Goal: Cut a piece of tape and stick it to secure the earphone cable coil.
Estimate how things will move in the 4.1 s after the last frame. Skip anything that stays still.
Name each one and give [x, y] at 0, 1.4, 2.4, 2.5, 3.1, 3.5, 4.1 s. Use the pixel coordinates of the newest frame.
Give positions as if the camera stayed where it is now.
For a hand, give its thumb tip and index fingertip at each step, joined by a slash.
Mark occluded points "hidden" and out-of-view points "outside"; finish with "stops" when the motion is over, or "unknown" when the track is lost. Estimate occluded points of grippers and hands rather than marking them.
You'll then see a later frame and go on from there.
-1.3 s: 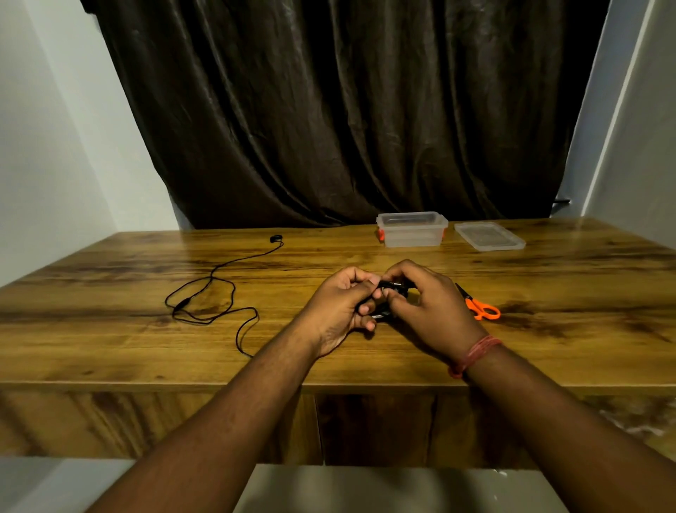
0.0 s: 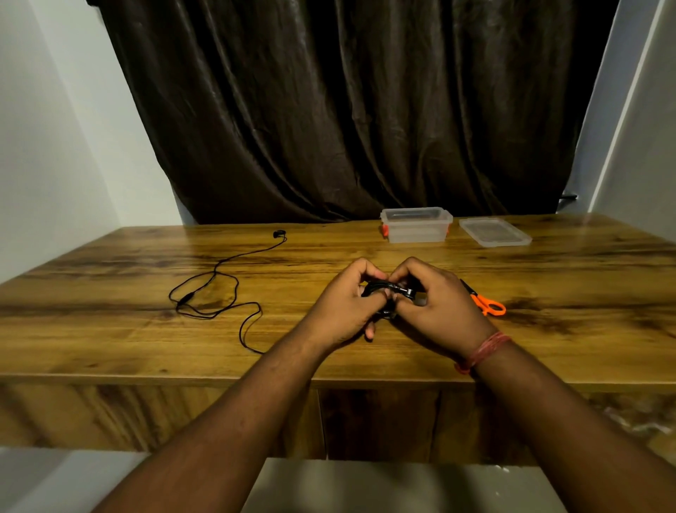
black earphones with silver accents: [388, 296] [399, 302] [391, 300] [391, 301] [395, 302] [399, 305] [383, 294]
left hand: [390, 290]/[384, 282] [398, 293]/[400, 290] [394, 289]/[390, 288] [395, 289]/[390, 289] [402, 289]/[394, 291] [400, 294]/[400, 294] [389, 283]/[385, 284]
right hand: [393, 296]/[392, 286] [402, 281]/[397, 271] [398, 285]/[399, 260] [398, 285]/[402, 258] [402, 283]/[413, 254] [403, 287]/[407, 262] [396, 290]/[393, 280]

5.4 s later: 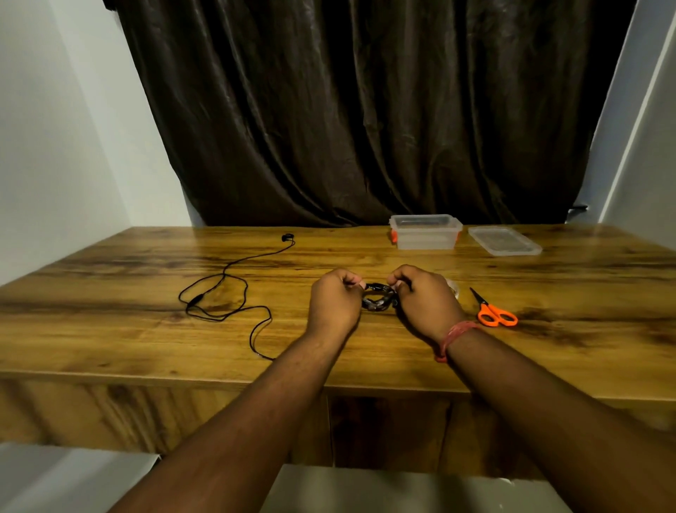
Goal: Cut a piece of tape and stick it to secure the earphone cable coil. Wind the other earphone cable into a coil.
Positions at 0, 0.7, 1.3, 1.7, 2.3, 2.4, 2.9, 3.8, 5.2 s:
all-black earphones: [229, 296] [229, 296] [229, 296] [229, 296] [227, 296] [228, 296] [232, 294] [243, 295] [250, 300]
left hand: [360, 281]/[363, 281] [355, 281]/[365, 278] [348, 274]/[363, 258] [326, 298]/[348, 294] [297, 349]/[297, 350] [297, 347]/[295, 349] [338, 292]/[337, 293] [339, 281]/[354, 294] [345, 290]/[351, 314]
right hand: [401, 280]/[388, 281] [411, 288]/[391, 276] [434, 280]/[417, 261] [431, 273]/[415, 259] [302, 365]/[297, 347] [303, 356]/[296, 343] [335, 294]/[336, 282] [354, 283]/[345, 280] [352, 286]/[354, 292]

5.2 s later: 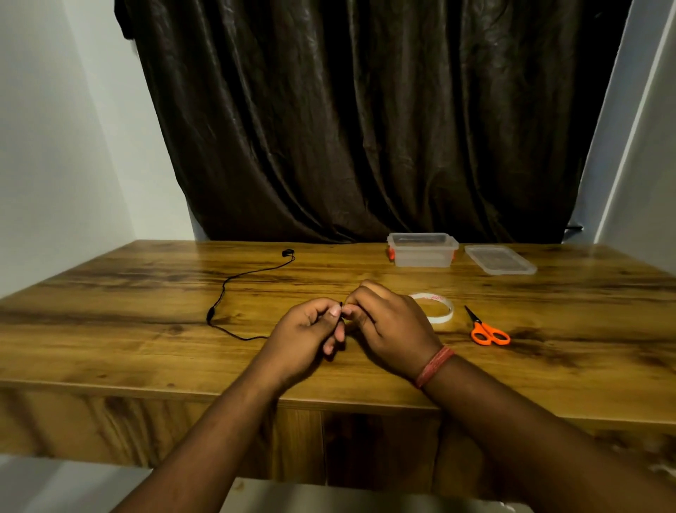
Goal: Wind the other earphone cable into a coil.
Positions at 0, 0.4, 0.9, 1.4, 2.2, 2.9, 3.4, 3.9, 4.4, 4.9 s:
all-black earphones: [248, 315] [255, 321] [303, 300] [263, 317] [332, 319] [312, 308] [332, 323] [311, 310] [309, 302] [333, 315]
left hand: [340, 308]/[345, 331] [341, 315]/[352, 326] [307, 294]/[319, 285] [342, 321]/[348, 327] [335, 325]/[355, 318] [313, 295]/[326, 296] [335, 317]/[345, 326] [305, 308]/[318, 304] [305, 295]/[317, 282] [338, 318]/[349, 323]
right hand: [346, 303]/[349, 310] [349, 297]/[352, 305] [323, 346]/[326, 342] [334, 332]/[334, 331] [345, 320]/[338, 317] [325, 350]/[335, 350] [349, 312]/[348, 313] [332, 332]/[332, 327] [317, 356]/[324, 352] [344, 311]/[348, 316]

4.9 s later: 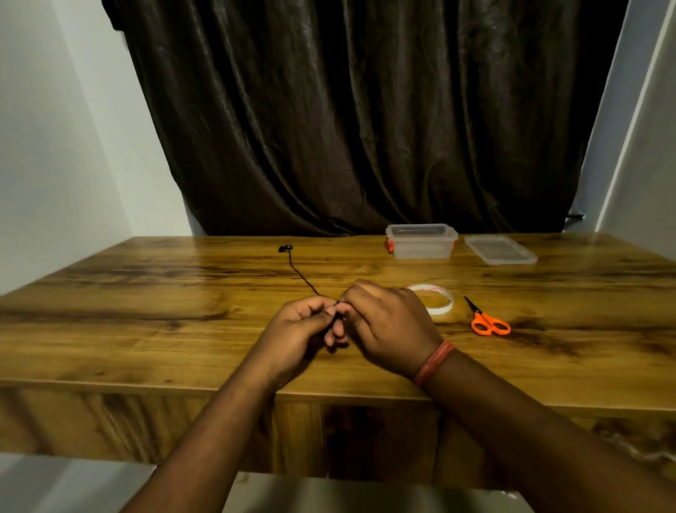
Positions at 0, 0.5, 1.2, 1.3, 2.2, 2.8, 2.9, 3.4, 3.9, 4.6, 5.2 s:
all-black earphones: [331, 308] [331, 318] [303, 296] [316, 295] [325, 304] [312, 297] [321, 294] [328, 309] [317, 303] [312, 297] [336, 317]
left hand: [335, 311]/[347, 315] [331, 317]/[343, 322] [304, 290]/[316, 281] [316, 296]/[331, 294] [321, 307]/[335, 303] [312, 292]/[323, 278] [321, 297]/[334, 287] [325, 314]/[339, 327] [315, 300]/[332, 296] [312, 294]/[324, 281] [327, 312]/[346, 316]
right hand: [341, 304]/[345, 309] [341, 309]/[338, 313] [320, 339]/[325, 337] [323, 332]/[323, 328] [338, 309]/[335, 308] [324, 332]/[322, 328] [325, 329]/[321, 321] [338, 307]/[336, 306] [335, 318]/[337, 316] [327, 328]/[330, 326] [348, 293]/[346, 296]

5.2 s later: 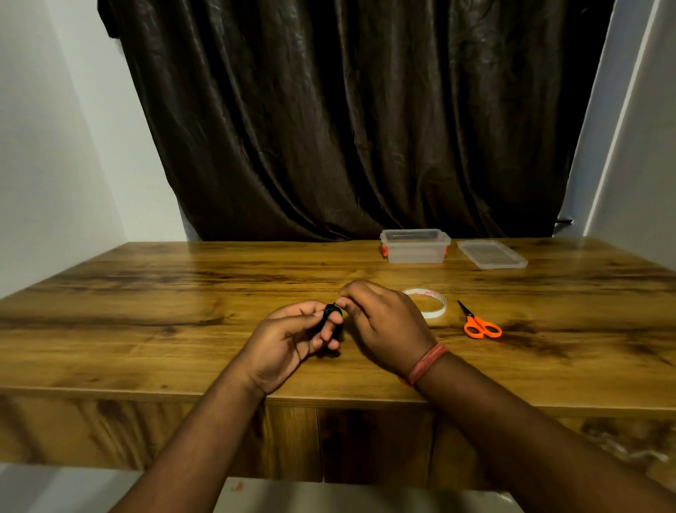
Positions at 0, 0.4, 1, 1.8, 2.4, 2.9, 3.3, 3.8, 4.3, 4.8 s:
all-black earphones: [332, 322] [330, 319] [325, 345] [328, 349] [332, 345] [331, 342] [331, 332] [334, 334] [336, 334] [327, 321]
left hand: [322, 316]/[341, 320] [324, 317]/[327, 324] [325, 330]/[331, 336] [325, 332]/[332, 336] [324, 323]/[326, 326] [323, 327]/[329, 324] [325, 319]/[319, 316] [329, 329]/[326, 320] [321, 330]/[338, 324] [306, 296]/[329, 313]
right hand: [343, 298]/[341, 301] [345, 298]/[342, 302] [334, 331]/[315, 307] [328, 327]/[330, 323] [335, 321]/[334, 321] [334, 320]/[334, 316] [336, 311]/[338, 308] [336, 313]/[338, 309] [338, 311]/[338, 308] [354, 291]/[348, 285]

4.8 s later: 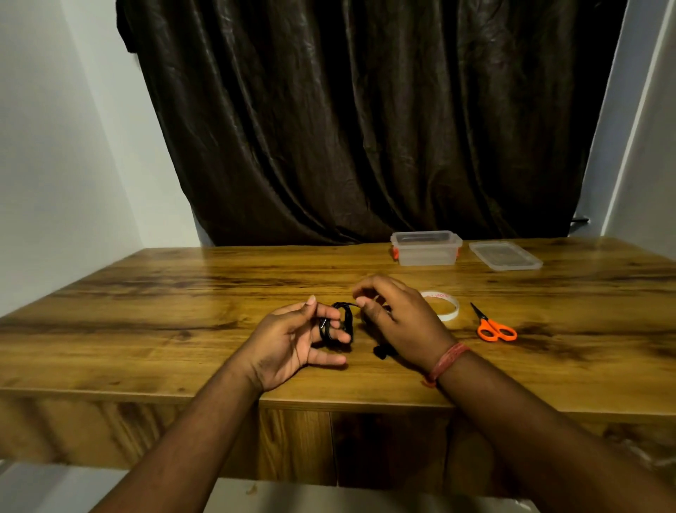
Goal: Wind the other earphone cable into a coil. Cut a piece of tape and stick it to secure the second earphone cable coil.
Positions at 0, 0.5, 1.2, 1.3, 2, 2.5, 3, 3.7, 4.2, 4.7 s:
all-black earphones: [339, 325] [307, 307] [317, 317] [320, 319] [318, 299] [323, 307] [317, 309] [319, 308] [309, 306] [302, 305]
white tape roll: [435, 306] [428, 303] [374, 286] [365, 292] [351, 304] [353, 305] [363, 310] [363, 312] [354, 310] [345, 302]
left hand: [318, 300]/[341, 316] [283, 289]/[306, 292] [305, 316]/[320, 303] [306, 319]/[322, 306] [339, 312]/[329, 305] [336, 319]/[336, 318] [325, 315]/[329, 317] [314, 307]/[317, 312] [308, 299]/[308, 301] [298, 297]/[300, 299]
right hand: [366, 294]/[360, 288] [416, 316]/[423, 313] [378, 306]/[373, 300] [371, 312]/[364, 307] [358, 323]/[350, 316] [357, 326]/[349, 319] [383, 303]/[375, 311] [391, 301]/[382, 304] [414, 279]/[406, 280] [486, 330]/[500, 333]

